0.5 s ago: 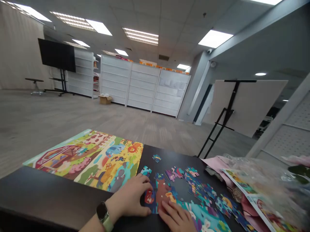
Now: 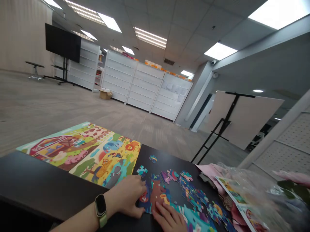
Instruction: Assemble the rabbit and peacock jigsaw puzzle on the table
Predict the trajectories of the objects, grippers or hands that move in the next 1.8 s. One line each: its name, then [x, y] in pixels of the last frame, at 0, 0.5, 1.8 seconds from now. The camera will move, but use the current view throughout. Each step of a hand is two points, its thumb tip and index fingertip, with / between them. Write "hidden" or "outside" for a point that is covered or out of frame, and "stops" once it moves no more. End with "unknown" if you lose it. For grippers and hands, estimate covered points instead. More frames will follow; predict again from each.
left hand: [142, 213]/[141, 201] [140, 213]/[143, 201] [141, 202]/[143, 196]

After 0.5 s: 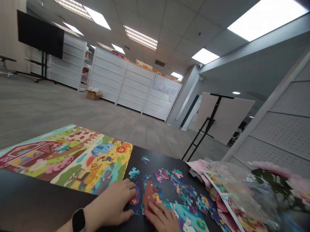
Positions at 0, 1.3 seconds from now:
dark blue puzzle piece with red figure: [135, 195] [133, 202]
left hand: [133, 215]/[136, 203] [134, 204]/[136, 198]
right hand: [149, 224]/[145, 212] outside/[167, 231]

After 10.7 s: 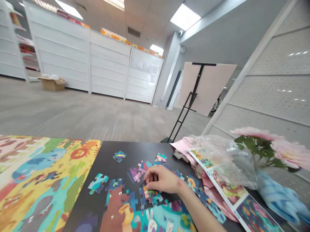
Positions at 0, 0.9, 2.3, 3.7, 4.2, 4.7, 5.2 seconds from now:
pink and purple puzzle piece: [144, 167] [144, 167] [135, 165] [146, 171] [151, 172] [152, 176] [152, 180]
red and teal puzzle piece: hidden hidden hidden [209, 186] [203, 185] [204, 188] [205, 189]
multicolored patterned puzzle piece: [149, 191] [153, 175] [145, 168] [164, 177] stops
right hand: [145, 188]/[146, 183] [158, 185]/[155, 175] [148, 174]/[145, 165] [209, 194]/[208, 190] [205, 193]/[205, 189] stops

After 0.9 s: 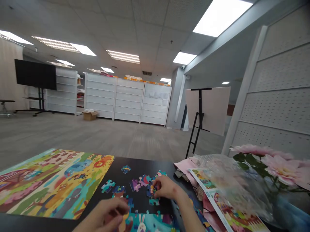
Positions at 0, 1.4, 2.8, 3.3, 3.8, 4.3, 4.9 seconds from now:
pink and purple puzzle piece: [144, 180] [135, 173] [143, 181] [146, 181] [145, 184] [145, 187] [142, 186]
red and teal puzzle piece: hidden hidden [200, 202] [195, 201] [196, 204] [200, 208] [154, 198]
multicolored patterned puzzle piece: [152, 190] [145, 182] [159, 190] stops
left hand: [122, 213]/[128, 209] [131, 170]/[133, 169] [137, 185]/[143, 176] [145, 180]/[147, 180] [143, 187]/[142, 185] [140, 190]/[143, 187] [136, 189]/[142, 185]
right hand: [154, 199]/[153, 189] [146, 186]/[144, 177] [198, 209]/[201, 207] [195, 208]/[198, 207] [195, 212]/[197, 209] [197, 214]/[199, 211] [156, 206]/[155, 199]

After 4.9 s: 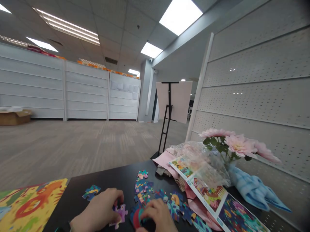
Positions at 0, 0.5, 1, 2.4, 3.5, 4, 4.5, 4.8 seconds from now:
pink and purple puzzle piece: [121, 213] [108, 198] stops
red and teal puzzle piece: [139, 217] [131, 215] [130, 216] [127, 211] hidden hidden hidden hidden
teal puzzle piece: hidden hidden hidden [145, 203] [146, 209] [141, 209] [146, 208] [144, 207]
left hand: [112, 218]/[121, 206] [135, 226]/[143, 198] [129, 219]/[137, 204] [131, 231]/[133, 205] outside/[138, 225] outside/[140, 216] outside/[146, 214] [126, 228]/[143, 212]
right hand: [143, 225]/[140, 219] [164, 208]/[158, 198] [161, 213]/[160, 207] [141, 231]/[135, 231] [153, 208]/[144, 208] [151, 208]/[141, 214] [161, 200]/[148, 198] [177, 185]/[168, 180]

